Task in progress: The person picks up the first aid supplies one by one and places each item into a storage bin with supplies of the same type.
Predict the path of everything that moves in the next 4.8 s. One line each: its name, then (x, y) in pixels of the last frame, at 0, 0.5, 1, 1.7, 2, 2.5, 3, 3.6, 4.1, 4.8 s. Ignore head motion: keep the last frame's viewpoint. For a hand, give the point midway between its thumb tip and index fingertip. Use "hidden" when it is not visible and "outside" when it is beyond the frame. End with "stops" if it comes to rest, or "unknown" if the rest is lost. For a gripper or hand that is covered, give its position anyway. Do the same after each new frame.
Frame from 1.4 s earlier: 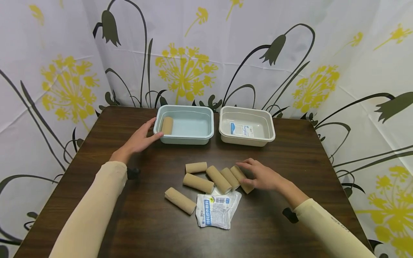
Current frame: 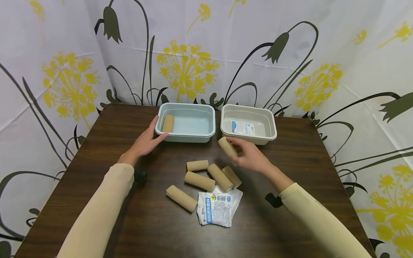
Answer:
brown bandage roll: (228, 149) (212, 128) (208, 122) (182, 124) stops
short brown bandage roll: (232, 177) (232, 177) (232, 177) (232, 177) (232, 177) (232, 177) (231, 176) (232, 175) (236, 173) (239, 168)
right hand: (220, 146) (205, 125) (203, 118) (206, 130) (214, 151) (222, 170) (223, 173) (224, 173) (228, 170) (232, 166)

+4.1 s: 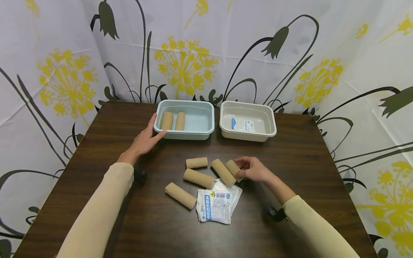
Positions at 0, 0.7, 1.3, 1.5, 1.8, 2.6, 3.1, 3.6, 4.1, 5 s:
short brown bandage roll: (235, 171) (238, 166) (238, 159) (232, 153) (221, 137) (209, 118) (188, 125) stops
right hand: (227, 168) (231, 163) (231, 156) (225, 150) (215, 136) (202, 117) (202, 125) (215, 150) (223, 166) (220, 169)

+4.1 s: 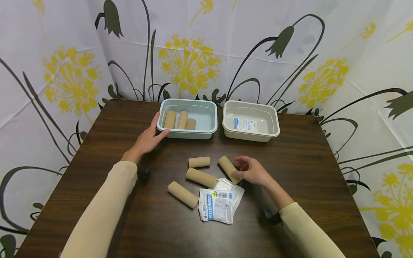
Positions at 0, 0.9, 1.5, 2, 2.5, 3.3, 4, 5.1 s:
brown bandage roll: (230, 169) (229, 170) (229, 170) (229, 170) (229, 166) (219, 140) (213, 118) (203, 120)
right hand: (225, 166) (223, 169) (223, 169) (223, 169) (223, 165) (213, 140) (206, 118) (207, 121)

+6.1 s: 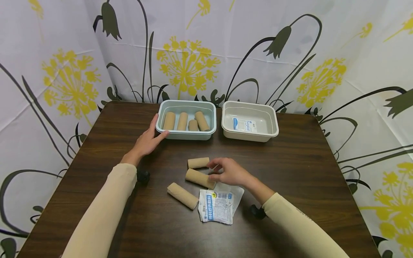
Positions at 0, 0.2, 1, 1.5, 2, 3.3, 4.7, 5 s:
brown bandage roll: (201, 179) (201, 179) (200, 179) (200, 179) (200, 180) (202, 150) (199, 115) (179, 120)
right hand: (201, 171) (199, 176) (196, 178) (196, 179) (196, 179) (199, 151) (193, 116) (190, 117)

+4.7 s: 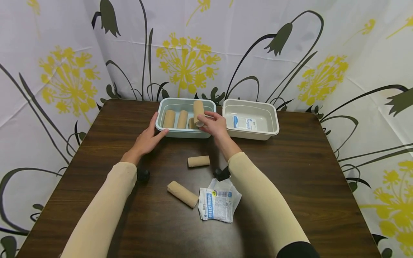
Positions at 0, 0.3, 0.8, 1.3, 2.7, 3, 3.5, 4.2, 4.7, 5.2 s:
brown bandage roll: (199, 113) (178, 118) stops
short brown bandage roll: (199, 161) (199, 161) (199, 161) (199, 161) (199, 162) (199, 162) (201, 164) (205, 158) (204, 134) (201, 118)
right hand: (193, 115) (190, 115) (190, 124) (193, 149) (193, 160) (193, 161) (195, 163) (200, 158) (198, 136) (195, 119)

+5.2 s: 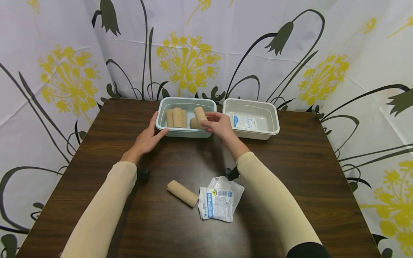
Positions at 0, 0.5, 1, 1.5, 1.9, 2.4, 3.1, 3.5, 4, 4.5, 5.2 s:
short brown bandage roll: (201, 118) (199, 115) (189, 121) stops
brown bandage roll: (183, 193) (183, 193) (183, 193) (183, 193) (183, 193) (183, 193) (183, 194) (182, 194) (184, 190) (199, 153) (206, 112)
right hand: (195, 118) (194, 115) (193, 117) (190, 145) (187, 185) (180, 196) (179, 197) (179, 196) (182, 191) (198, 158) (201, 117)

